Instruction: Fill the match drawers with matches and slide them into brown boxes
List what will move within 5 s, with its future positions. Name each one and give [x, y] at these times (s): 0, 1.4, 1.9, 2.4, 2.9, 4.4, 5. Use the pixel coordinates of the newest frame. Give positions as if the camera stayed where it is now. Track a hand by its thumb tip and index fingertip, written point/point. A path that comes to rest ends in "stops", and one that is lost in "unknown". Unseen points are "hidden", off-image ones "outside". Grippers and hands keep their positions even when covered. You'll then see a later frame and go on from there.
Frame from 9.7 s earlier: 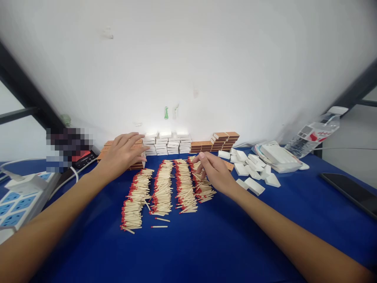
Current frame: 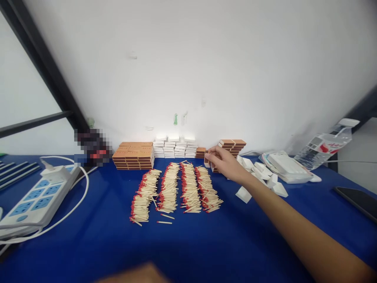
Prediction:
brown matchbox sleeve: [209, 155] [183, 166] [181, 167] [182, 169] [198, 157] [210, 188] [242, 173]
white match drawer: hidden [175, 167] [172, 168] [173, 171] [173, 164] [186, 176] [217, 168]
bunch of red-tipped matches: hidden hidden hidden [174, 171] [173, 163] [186, 175] [217, 168]
left hand: [180, 245]/[179, 228] [180, 171]/[177, 161] [181, 175]/[178, 165] [181, 179]/[179, 164] [174, 169]/[171, 159] [186, 183]/[184, 168] [186, 184]/[189, 183]
right hand: [204, 154]/[206, 157] [187, 167]/[191, 167] [188, 169]/[189, 168] [187, 167]/[190, 173] [202, 154]/[205, 161] [189, 173]/[190, 177] [218, 163]/[223, 169]

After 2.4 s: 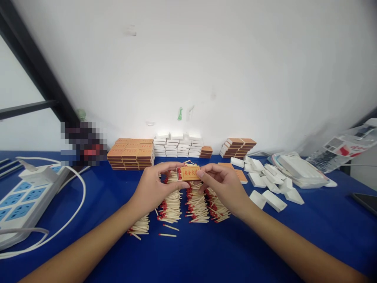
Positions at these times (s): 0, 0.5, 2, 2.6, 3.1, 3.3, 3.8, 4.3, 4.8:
brown matchbox sleeve: [190, 173] [208, 158] [224, 197] [259, 178] [252, 179] [249, 176] [248, 178] hidden hidden
white match drawer: [179, 175] [178, 166] [194, 181] [227, 171] [223, 168] [223, 165] [222, 168] [223, 166] [224, 162]
bunch of red-tipped matches: [179, 174] [178, 165] [194, 180] [227, 171] [223, 168] [223, 165] [222, 169] [223, 173] [223, 173]
left hand: [189, 184]/[185, 167] [180, 172]/[176, 160] [194, 189]/[192, 172] [195, 192]/[199, 190] [195, 192]/[200, 193] [196, 192]/[200, 193] [194, 192]/[198, 194] [195, 196]/[200, 198] [194, 196]/[197, 197]
right hand: [197, 172]/[199, 178] [213, 156]/[215, 163] [199, 178]/[198, 183] [230, 166]/[234, 172] [227, 164]/[228, 169] [227, 162]/[227, 165] [227, 166]/[226, 166] [228, 168]/[229, 168] [229, 163]/[229, 162]

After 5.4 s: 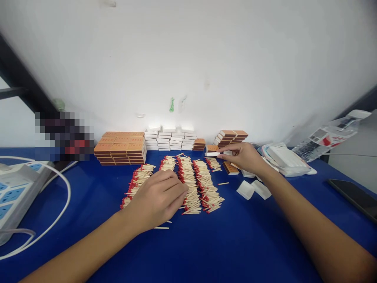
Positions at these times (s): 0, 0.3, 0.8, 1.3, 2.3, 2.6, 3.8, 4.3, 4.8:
brown matchbox sleeve: hidden hidden hidden hidden [225, 183] [226, 179] [209, 174] [117, 126] [132, 131]
white match drawer: [212, 154] [212, 154] [212, 157] [215, 153] [169, 149] [157, 126] [152, 126] stops
left hand: [185, 192]/[190, 193] [185, 192]/[190, 193] [186, 194]/[190, 194] [187, 194]/[191, 194] [166, 154]/[168, 154] [160, 123]/[160, 125] [211, 181]/[208, 166] [121, 125]/[117, 119] [136, 132]/[132, 129]
right hand: [219, 155]/[219, 154] [218, 156]/[218, 154] [218, 158]/[217, 158] [223, 155]/[223, 155] [200, 160]/[199, 169] [202, 159]/[202, 166] [208, 151]/[195, 156] [205, 149]/[197, 164] [202, 154]/[197, 168]

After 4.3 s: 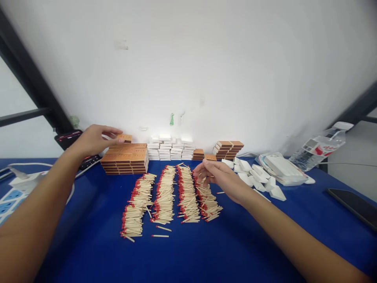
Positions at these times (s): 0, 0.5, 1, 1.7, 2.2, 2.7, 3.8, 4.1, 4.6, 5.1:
brown matchbox sleeve: [124, 138] [137, 142] [141, 143] stops
brown matchbox sleeve: [229, 177] [229, 177] [229, 177] [229, 177] [227, 167] [196, 172] [196, 167] [200, 164] [211, 159] [218, 182]
white match drawer: hidden hidden hidden hidden [224, 162] [189, 179] [185, 170] [185, 167] [183, 166] [193, 174]
bunch of red-tipped matches: hidden hidden hidden hidden hidden hidden [185, 169] [185, 166] [183, 165] [193, 173]
left hand: [128, 138]/[124, 133] [140, 143]/[136, 141] [142, 144]/[138, 140] [151, 138]/[149, 138] [173, 161]/[172, 160] [195, 180]/[195, 170] [192, 178]/[187, 163] [188, 174]/[183, 161] [185, 171]/[182, 161] [192, 181]/[194, 167]
right hand: [202, 159]/[196, 172] [199, 163]/[195, 176] [202, 160]/[199, 173] [221, 165]/[221, 164] [223, 173]/[227, 166] [189, 176]/[196, 175] [200, 164]/[199, 172] [208, 156]/[209, 164] [212, 154]/[216, 161] [202, 167]/[202, 170]

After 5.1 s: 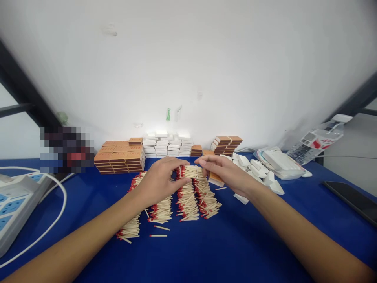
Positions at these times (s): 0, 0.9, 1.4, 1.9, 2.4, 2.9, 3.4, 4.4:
brown matchbox sleeve: [216, 179] [232, 169] [233, 170] [232, 167] [230, 166] [228, 159] [227, 160] hidden
white match drawer: [190, 171] [213, 165] [212, 163] [212, 161] stops
bunch of red-tipped matches: [190, 171] [213, 166] [213, 171] stops
left hand: [190, 179]/[191, 165] [189, 182]/[190, 175] [188, 182]/[190, 178] [187, 181]/[189, 178] [187, 181]/[189, 178] [188, 181]/[189, 179] [188, 182]/[190, 183] [187, 179]/[188, 179]
right hand: [200, 164]/[199, 167] [216, 161]/[219, 164] [216, 163]/[217, 163] [217, 163]/[218, 162] [216, 159]/[216, 158] stops

